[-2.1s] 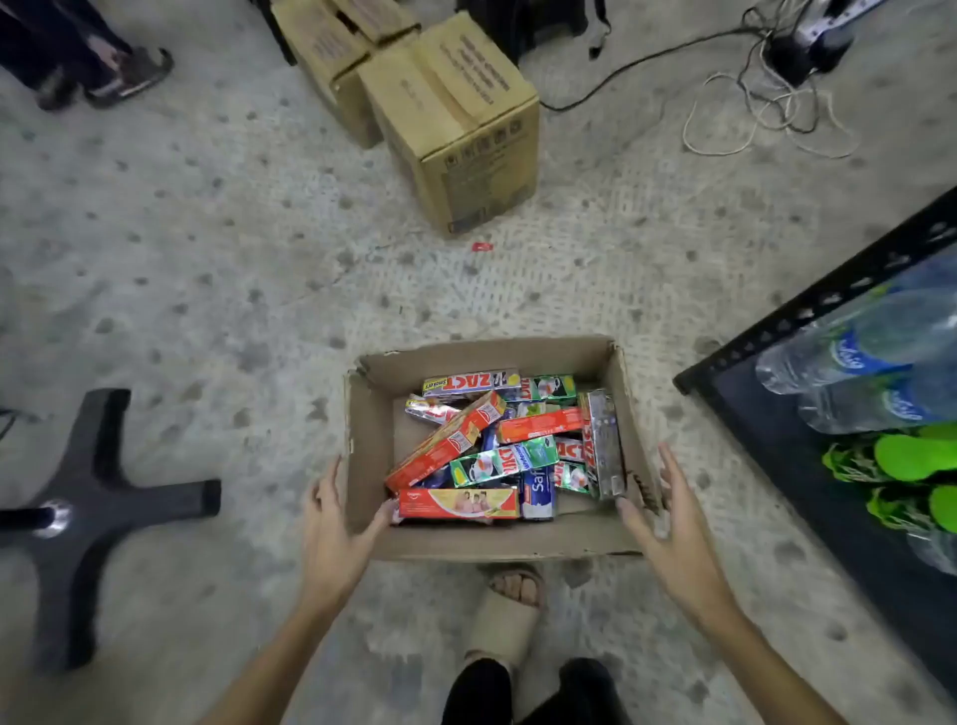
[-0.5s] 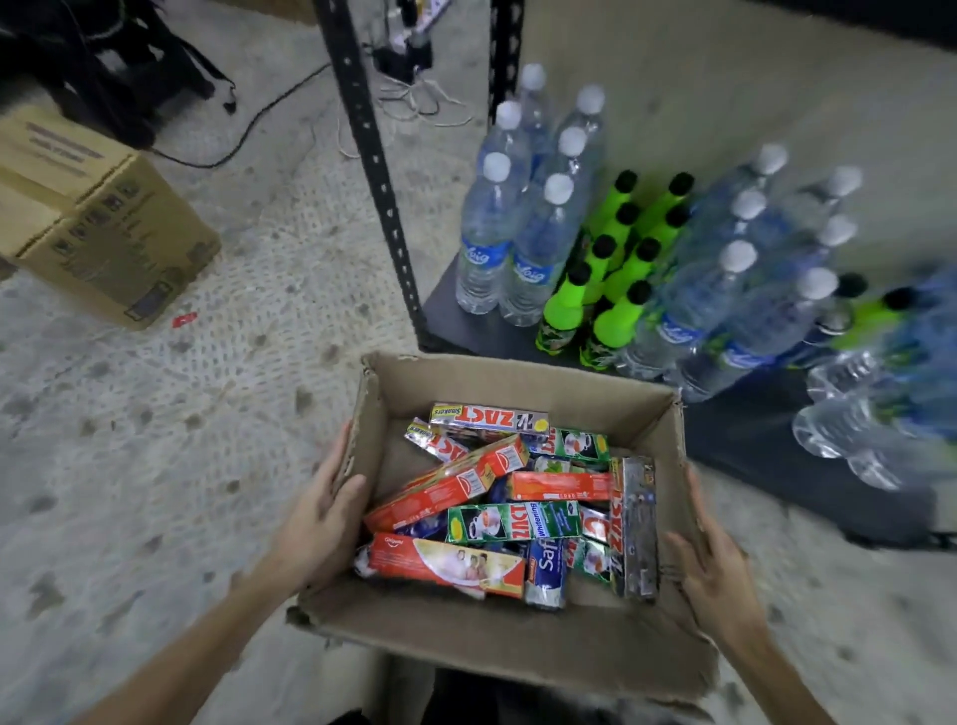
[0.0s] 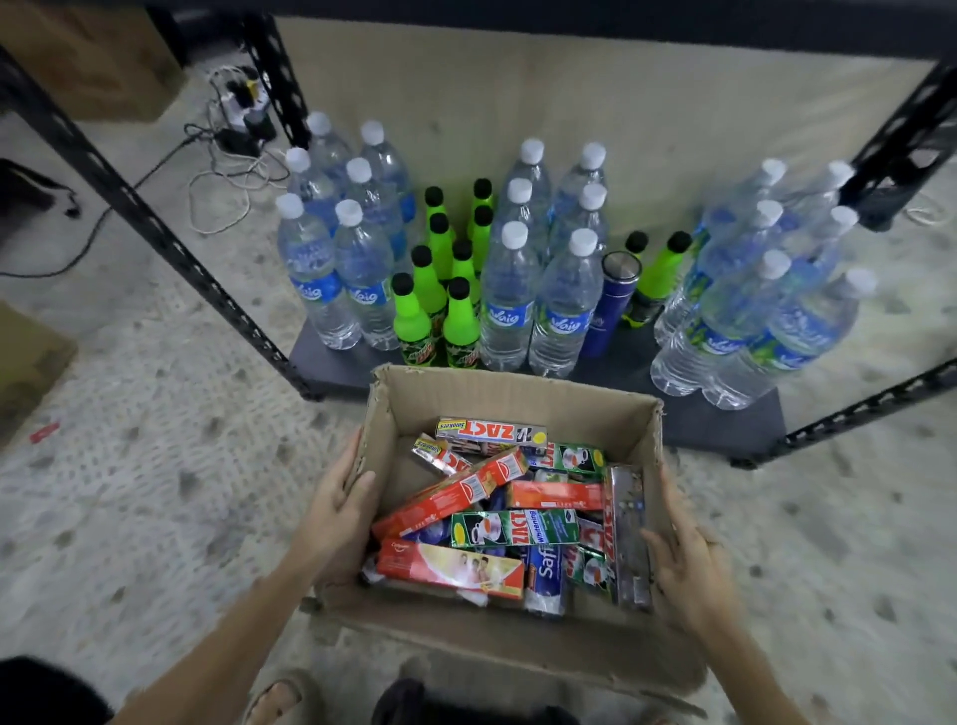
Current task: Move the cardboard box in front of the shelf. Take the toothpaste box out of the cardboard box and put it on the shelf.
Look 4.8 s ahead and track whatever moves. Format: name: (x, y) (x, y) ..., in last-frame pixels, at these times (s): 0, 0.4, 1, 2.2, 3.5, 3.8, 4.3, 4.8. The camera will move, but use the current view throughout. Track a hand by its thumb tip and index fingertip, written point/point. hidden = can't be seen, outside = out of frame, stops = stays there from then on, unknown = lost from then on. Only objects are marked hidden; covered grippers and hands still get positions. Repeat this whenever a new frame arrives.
red Colgate toothpaste box: (434, 505) (434, 505) (434, 505) (439, 502) (459, 476) (464, 428) (467, 147) outside
red Colgate toothpaste box: (476, 474) (476, 474) (476, 474) (466, 474) (517, 453) (571, 408) (840, 133) outside
left hand: (373, 474)/(363, 430) (383, 476)/(373, 431) (403, 490)/(361, 429) (426, 531)/(415, 486) (442, 498)/(432, 461) (442, 448)/(430, 401) (405, 194)/(395, 85) outside
right hand: (644, 534)/(666, 468) (637, 529)/(661, 471) (610, 530)/(662, 473) (465, 502)/(491, 437) (554, 479)/(559, 438) (621, 440)/(632, 393) outside outside

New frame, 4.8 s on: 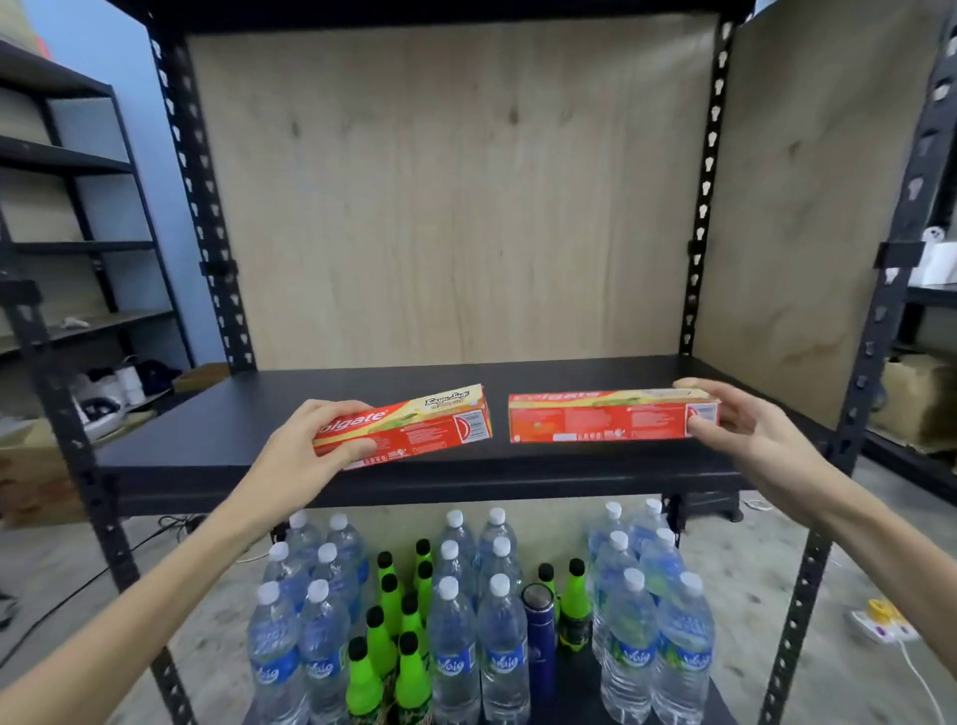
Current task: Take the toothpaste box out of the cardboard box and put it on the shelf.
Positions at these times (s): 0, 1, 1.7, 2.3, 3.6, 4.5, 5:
red Colgate toothpaste box: (404, 426) (469, 409) (483, 366) (484, 359) stops
red Colgate toothpaste box: (613, 416) (603, 406) (601, 363) (593, 355) stops
left hand: (373, 443)/(375, 412) (473, 414)/(458, 387) (500, 370)/(493, 353) (501, 364)/(487, 350) (494, 587)/(490, 543) outside outside
right hand: (688, 423)/(677, 391) (616, 411)/(615, 378) (608, 365)/(610, 341) (599, 358)/(600, 335) (548, 615)/(572, 559) outside outside

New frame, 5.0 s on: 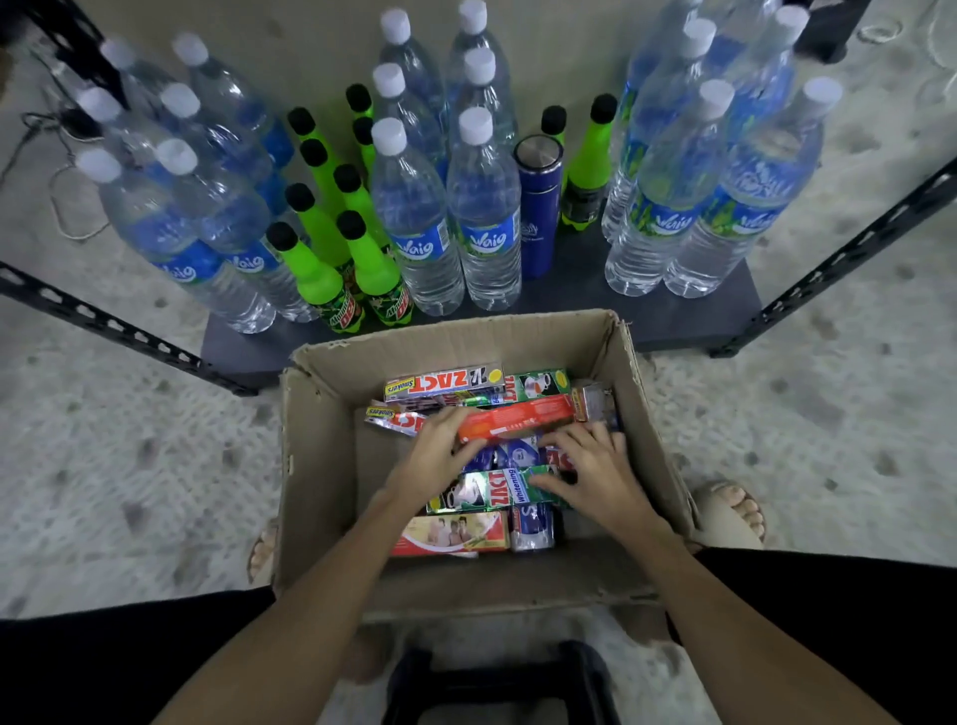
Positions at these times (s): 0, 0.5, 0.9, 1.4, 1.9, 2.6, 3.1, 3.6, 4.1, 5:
red Colgate toothpaste box: (516, 419) (448, 424) (368, 340) hidden hidden hidden outside outside outside outside
green Zact toothpaste box: (493, 489) (501, 460) (517, 372) hidden hidden hidden outside outside outside outside
left hand: (483, 440)/(479, 409) (396, 439)/(394, 412) (291, 355)/(304, 314) unknown
right hand: (532, 478)/(543, 444) (545, 482)/(538, 426) (590, 399)/(587, 311) unknown

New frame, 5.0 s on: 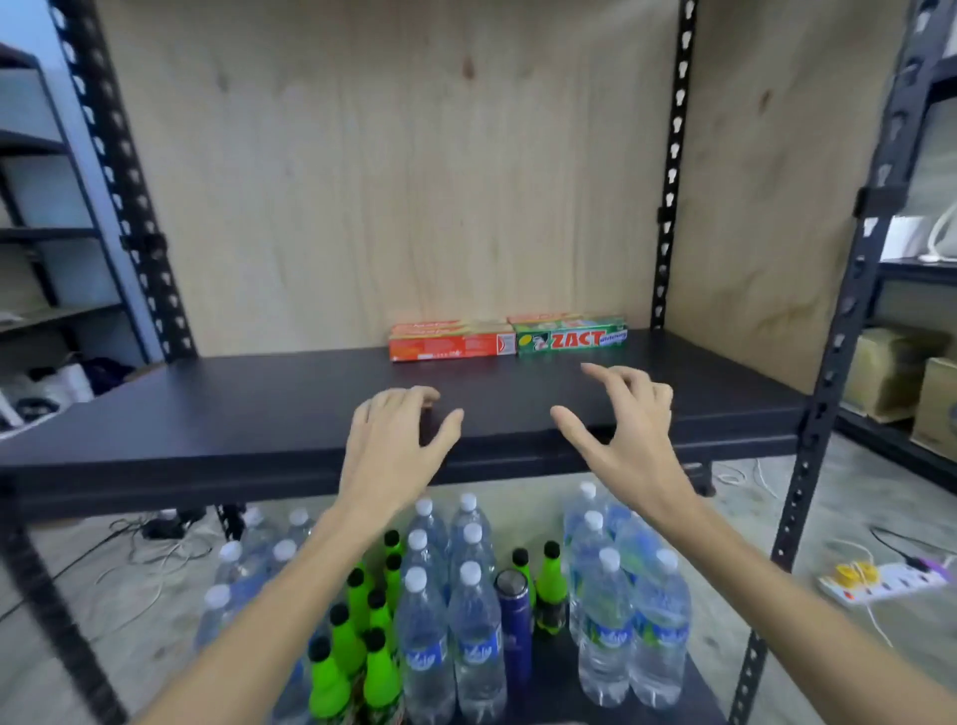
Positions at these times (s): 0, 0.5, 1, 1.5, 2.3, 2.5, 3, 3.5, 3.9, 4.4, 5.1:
red Colgate box with family picture: hidden outside outside outside outside outside (384, 624) (412, 513) (413, 429) (435, 390) (452, 356)
blue Safi toothpaste box: hidden outside outside outside outside outside (568, 607) (632, 524) (643, 448) (601, 384) (587, 346)
left hand: (454, 412)/(437, 397) outside/(414, 698) outside outside outside outside (405, 660)/(396, 594) (409, 538)/(413, 478) (414, 453)/(414, 402) (451, 386)/(449, 360) (472, 360)/(460, 338)
right hand: (561, 411)/(587, 367) outside/(525, 695) outside outside outside outside (573, 646)/(543, 564) (631, 539)/(588, 484) (645, 461)/(602, 415) (601, 379)/(571, 361) (571, 351)/(562, 331)

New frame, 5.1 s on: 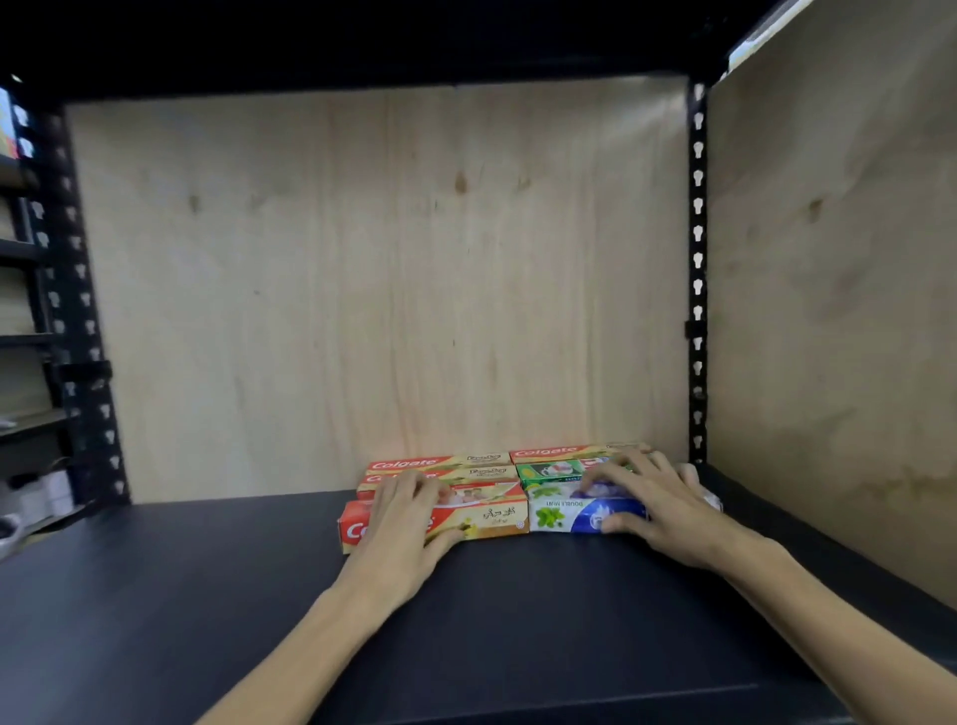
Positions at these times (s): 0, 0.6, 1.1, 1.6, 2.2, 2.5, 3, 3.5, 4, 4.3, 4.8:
left hand: (462, 524)/(448, 490) (460, 516)/(436, 468) (459, 685)/(465, 643) outside outside outside outside outside outside outside outside
right hand: (595, 512)/(581, 483) (601, 505)/(615, 449) (595, 649)/(615, 566) outside outside outside outside outside outside outside outside

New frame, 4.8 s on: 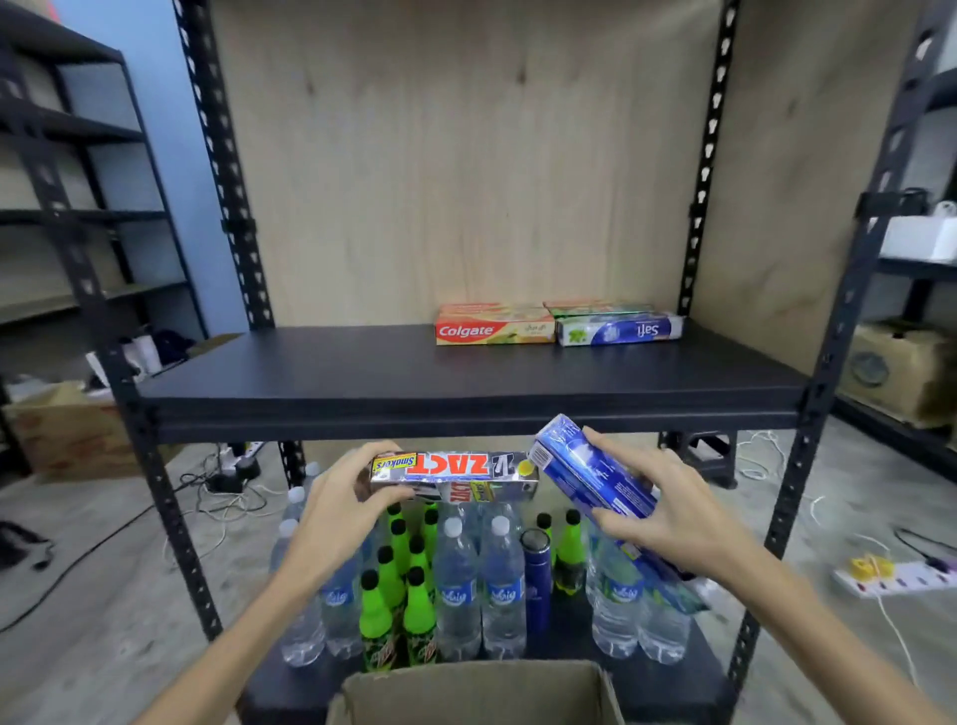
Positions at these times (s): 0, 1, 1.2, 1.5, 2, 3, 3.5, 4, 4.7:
silver Zact Smokers toothpaste box: (453, 474) (478, 353) (480, 353) (482, 349) (497, 342) (501, 333) (497, 338) (497, 338) hidden
blue Safi toothpaste box: (613, 508) (629, 352) (625, 350) (618, 349) (622, 343) (615, 334) (623, 335) (623, 335) hidden
left hand: (409, 495)/(405, 460) (438, 329)/(436, 342) (444, 326)/(448, 332) (509, 350)/(501, 323) (519, 345)/(518, 317) (529, 333)/(505, 304) (533, 377)/(517, 348) (502, 599)/(479, 553) outside
right hand: (599, 516)/(589, 429) (617, 355)/(589, 324) (617, 350)/(595, 326) (614, 347)/(619, 319) (619, 340)/(629, 311) (608, 333)/(629, 298) (597, 384)/(614, 344) (545, 587)/(570, 538) outside

